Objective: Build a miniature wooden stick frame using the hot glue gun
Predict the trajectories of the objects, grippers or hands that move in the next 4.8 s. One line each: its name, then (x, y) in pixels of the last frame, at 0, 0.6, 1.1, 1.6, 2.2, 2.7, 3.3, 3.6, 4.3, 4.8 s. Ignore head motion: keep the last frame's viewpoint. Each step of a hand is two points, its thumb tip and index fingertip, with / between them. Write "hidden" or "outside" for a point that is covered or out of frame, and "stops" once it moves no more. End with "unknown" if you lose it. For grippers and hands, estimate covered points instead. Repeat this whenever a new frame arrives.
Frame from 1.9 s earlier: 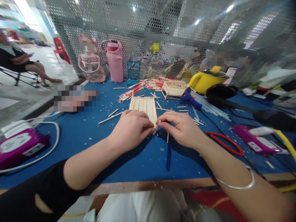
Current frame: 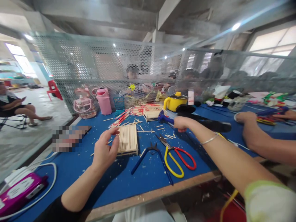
scissors with red and yellow handles: (173, 154) (173, 154) (173, 154) (173, 154) (173, 154) (174, 153) (191, 158) (184, 158) (205, 145) (194, 150)
long translucent glue stick: hidden (205, 124) (151, 140) (128, 167) (163, 191) (153, 155) (149, 157) (153, 159) (149, 176) (147, 177)
left hand: (118, 136)/(119, 129) (118, 142)/(119, 133) (133, 137)/(137, 132) (107, 149)/(119, 152) (154, 206)/(160, 206) (155, 156)/(159, 160) (153, 155)/(157, 156) (158, 155)/(162, 159) (157, 166)/(159, 166) (151, 162)/(154, 158)
right hand: (168, 124)/(169, 122) (216, 131)/(227, 137) (169, 147)/(171, 156) (196, 175)/(189, 155) (186, 169)/(173, 168) (178, 159)/(172, 147) (194, 171)/(179, 163) (167, 146)/(175, 163) (198, 147)/(201, 142) (188, 146)/(190, 143)

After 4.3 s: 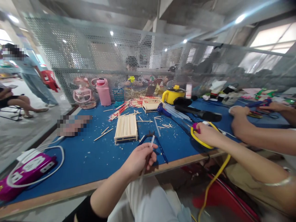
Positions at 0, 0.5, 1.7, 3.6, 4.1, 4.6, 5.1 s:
scissors with red and yellow handles: (198, 133) (188, 136) (181, 141) stops
short translucent glue stick piece: (157, 128) (157, 128) (157, 128) (162, 127) (170, 129) (174, 125) (177, 121)
blue hot glue gun: (163, 110) (163, 110) (170, 103) (141, 138) stops
left hand: (155, 147)/(157, 147) (150, 144)/(153, 142) (162, 154)/(163, 154) (151, 145)/(151, 144) stops
right hand: (192, 134)/(195, 131) (183, 133)/(185, 131) (169, 109)/(173, 109) (162, 125)/(165, 128) (164, 124)/(167, 124) (163, 109)/(166, 109) (179, 118)/(182, 123)

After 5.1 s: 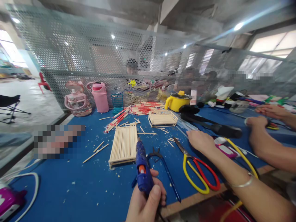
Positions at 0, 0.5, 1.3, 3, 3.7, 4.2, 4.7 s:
wooden stick frame with slatted platform: (124, 146) (124, 146) (127, 143) (128, 143) (121, 147) (120, 145) (116, 145)
blue hot glue gun: (143, 168) (168, 165) (175, 163) (194, 139) (169, 161) (176, 162) (193, 165)
left hand: (156, 182)/(155, 173) (173, 190)/(173, 172) (138, 159)/(136, 154) (124, 140)/(121, 144) (118, 157)/(120, 161) (126, 151)/(125, 150) (144, 171)/(137, 179)
right hand: (187, 131)/(190, 136) (159, 181)/(152, 160) (168, 172)/(162, 170) (193, 145)/(193, 140) (168, 171)/(165, 173) (173, 172)/(179, 185) (190, 172)/(181, 173)

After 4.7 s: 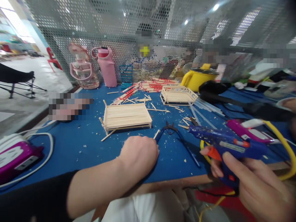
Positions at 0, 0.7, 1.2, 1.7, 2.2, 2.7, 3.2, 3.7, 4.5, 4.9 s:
blue hot glue gun: (227, 144) (180, 116) (177, 114) (176, 114) (176, 113) stops
left hand: (157, 146)/(149, 152) (139, 123)/(141, 124) stops
right hand: (220, 151)/(204, 151) (181, 125)/(180, 126) (177, 123)/(175, 121) (177, 122)/(174, 120) (176, 121)/(175, 120) (178, 119)/(173, 111) (177, 120)/(178, 118) (176, 120)/(174, 113) (179, 119)/(176, 113) (177, 120)/(177, 111)

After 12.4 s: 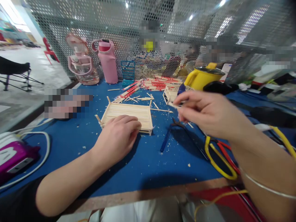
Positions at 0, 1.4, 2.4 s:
short wooden stick: (175, 106) (162, 122) (160, 121)
right hand: (174, 111)/(172, 109) (159, 122)/(159, 122) (157, 122)/(156, 126)

